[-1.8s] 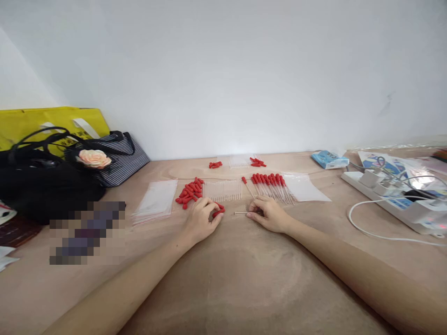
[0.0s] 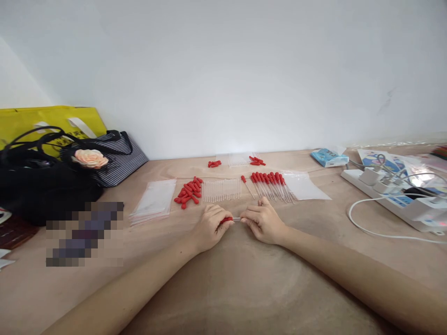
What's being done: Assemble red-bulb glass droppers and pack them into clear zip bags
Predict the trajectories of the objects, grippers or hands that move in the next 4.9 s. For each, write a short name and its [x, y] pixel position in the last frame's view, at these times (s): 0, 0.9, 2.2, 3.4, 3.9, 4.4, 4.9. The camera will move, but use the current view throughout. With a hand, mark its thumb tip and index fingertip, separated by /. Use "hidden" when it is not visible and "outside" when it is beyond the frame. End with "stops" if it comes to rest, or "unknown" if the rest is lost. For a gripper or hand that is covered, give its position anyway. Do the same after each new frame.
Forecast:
red rubber bulb: [226, 220] [216, 209] [214, 209] [223, 212] [226, 219] stops
clear glass dropper tube: [242, 220] [254, 188] hidden hidden hidden hidden hidden
clear glass dropper tube: hidden hidden [239, 190] [242, 212] [243, 218] stops
left hand: [234, 221]/[232, 224] [220, 216]/[220, 207] [216, 210]/[218, 209] [229, 214]/[232, 211] [230, 219]/[233, 221] [234, 223]/[234, 225] [235, 224]/[234, 225]
right hand: [244, 219]/[241, 223] [259, 189]/[258, 187] [241, 185]/[244, 186] [249, 215]/[243, 216] [247, 217]/[244, 220] [246, 220]/[244, 223] [239, 219]/[239, 226]

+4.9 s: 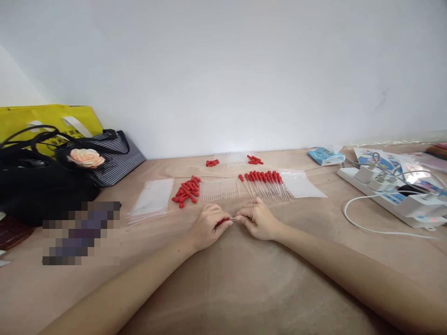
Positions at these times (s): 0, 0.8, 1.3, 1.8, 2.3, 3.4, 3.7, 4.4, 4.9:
red rubber bulb: [223, 221] [222, 218] [226, 214] [244, 176] stops
clear glass dropper tube: [240, 219] [239, 217] [242, 217] [249, 188] hidden [250, 187] stops
clear glass dropper tube: hidden hidden hidden hidden [238, 190] [242, 214] [241, 212] [239, 211] [240, 219]
left hand: [233, 223]/[232, 224] [231, 220]/[231, 220] [227, 216]/[228, 205] [201, 205]/[197, 202] [198, 201]/[193, 203] [218, 218]/[221, 214] [227, 216]/[228, 214] [225, 212]/[228, 213] [229, 219]/[229, 224]
right hand: [237, 218]/[237, 224] [240, 217]/[239, 223] [244, 218]/[245, 220] [245, 180]/[250, 181] [242, 184]/[245, 188] [252, 216]/[256, 217] [244, 216]/[249, 213] [242, 214]/[244, 216] [242, 220]/[247, 224]

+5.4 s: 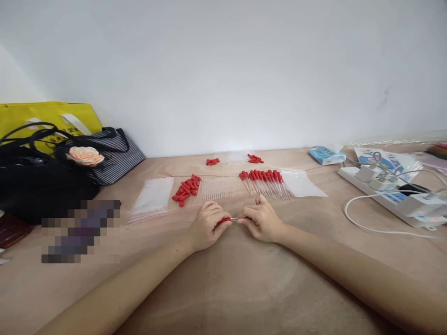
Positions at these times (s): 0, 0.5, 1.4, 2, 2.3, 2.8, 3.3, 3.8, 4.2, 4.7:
red rubber bulb: [224, 220] [223, 216] [244, 174] hidden hidden hidden hidden hidden hidden hidden
clear glass dropper tube: [240, 219] [238, 215] [248, 186] hidden hidden hidden hidden hidden hidden hidden
red rubber bulb: hidden hidden hidden hidden hidden hidden [225, 213] [240, 212] [239, 219] [237, 218]
pile of red rubber bulbs: [187, 189] [187, 189] [187, 189] [189, 186] [187, 190] [190, 192] [201, 193] [200, 194] [201, 191] [199, 190]
left hand: [231, 222]/[230, 224] [228, 218]/[230, 219] [225, 217]/[226, 215] [198, 184]/[199, 178] [201, 177]/[202, 180] [204, 185]/[204, 182] [214, 183]/[212, 184] [203, 179]/[200, 179] [212, 199]/[210, 201] [220, 209]/[220, 212]
right hand: [240, 219]/[243, 223] [241, 219]/[240, 219] [251, 180]/[256, 183] [232, 188]/[235, 189] [215, 197]/[218, 187] [222, 200]/[218, 193] [235, 202]/[229, 195] [228, 214]/[230, 211] [237, 212]/[234, 212] [237, 209]/[234, 210]

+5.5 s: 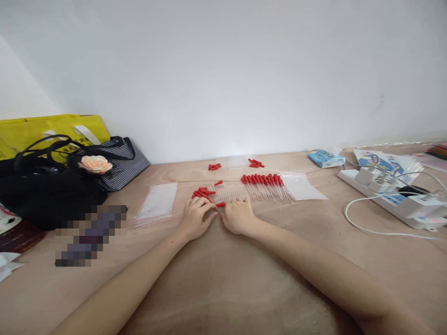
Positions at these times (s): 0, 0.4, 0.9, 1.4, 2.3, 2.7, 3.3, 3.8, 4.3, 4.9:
red rubber bulb: [240, 220] [240, 219] [233, 214] [224, 216] [225, 221] [227, 228] [227, 229] [227, 230] [223, 227] [228, 229]
clear glass dropper tube: hidden [243, 198] [254, 200] [244, 214] [242, 221] [242, 225] stops
left hand: [217, 213]/[217, 209] [225, 214]/[223, 213] [235, 217]/[236, 217] [224, 220]/[230, 214] [232, 223]/[232, 224] [233, 229]/[234, 230] [235, 231]/[234, 233] [234, 230]/[233, 235] [231, 234]/[226, 210] [233, 230]/[233, 230]
right hand: [222, 214]/[227, 213] [251, 203]/[254, 206] [263, 206]/[254, 203] [251, 217]/[246, 217] [247, 223]/[241, 223] [249, 224]/[243, 225] [246, 227]/[249, 234] [241, 227]/[244, 236] [239, 220]/[243, 228] [240, 224]/[241, 229]

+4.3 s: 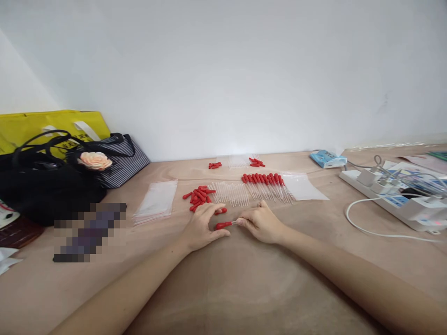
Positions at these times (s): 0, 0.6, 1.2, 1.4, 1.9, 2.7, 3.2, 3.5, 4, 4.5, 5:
red rubber bulb: [223, 225] [228, 227] [232, 210] [269, 177] [270, 178] hidden hidden hidden hidden hidden hidden
clear glass dropper tube: [240, 222] [242, 224] [247, 214] [276, 189] hidden hidden hidden hidden hidden hidden hidden
red rubber bulb: [222, 210] [222, 210] [222, 210] [222, 210] [222, 210] [233, 211] [258, 213] [258, 214] [259, 213] [251, 229] [246, 211]
left hand: [230, 232]/[226, 209] [233, 229]/[232, 229] [225, 217]/[224, 203] [213, 207]/[213, 197] [211, 206]/[212, 202] [206, 199]/[207, 197] [242, 195]/[235, 182] [236, 206]/[233, 183] [237, 216]/[235, 192] [240, 210]/[232, 214] [227, 225]/[220, 228]
right hand: [238, 219]/[242, 227] [240, 223]/[241, 228] [247, 213]/[247, 218] [267, 184]/[266, 184] [266, 182]/[269, 183] [236, 215]/[236, 212] [263, 218]/[259, 216] [262, 219]/[259, 217] [262, 219]/[259, 217] [255, 236]/[253, 232] [250, 216]/[249, 215]

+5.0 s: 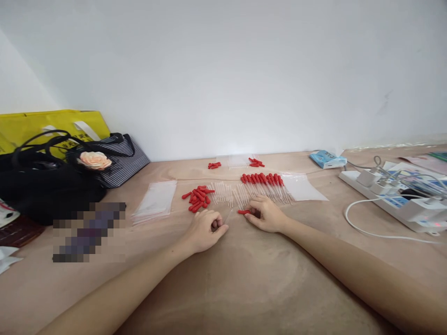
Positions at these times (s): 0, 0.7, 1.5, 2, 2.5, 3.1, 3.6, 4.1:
red rubber bulb: [244, 212] [242, 213] [240, 215] [240, 218] [240, 220] [243, 218] [241, 220] [240, 221]
left hand: [226, 226]/[219, 229] [223, 217]/[222, 220] [226, 217]/[228, 219] [227, 220]/[233, 218] [227, 222]/[234, 220] [227, 221]/[227, 222] [229, 223]/[230, 225] [229, 223]/[230, 225]
right hand: [249, 217]/[248, 215] [242, 212]/[240, 214] [241, 217]/[235, 216] [240, 220]/[234, 218] [238, 224]/[235, 222] [240, 221]/[238, 219] [236, 224]/[236, 223] [235, 225]/[234, 224]

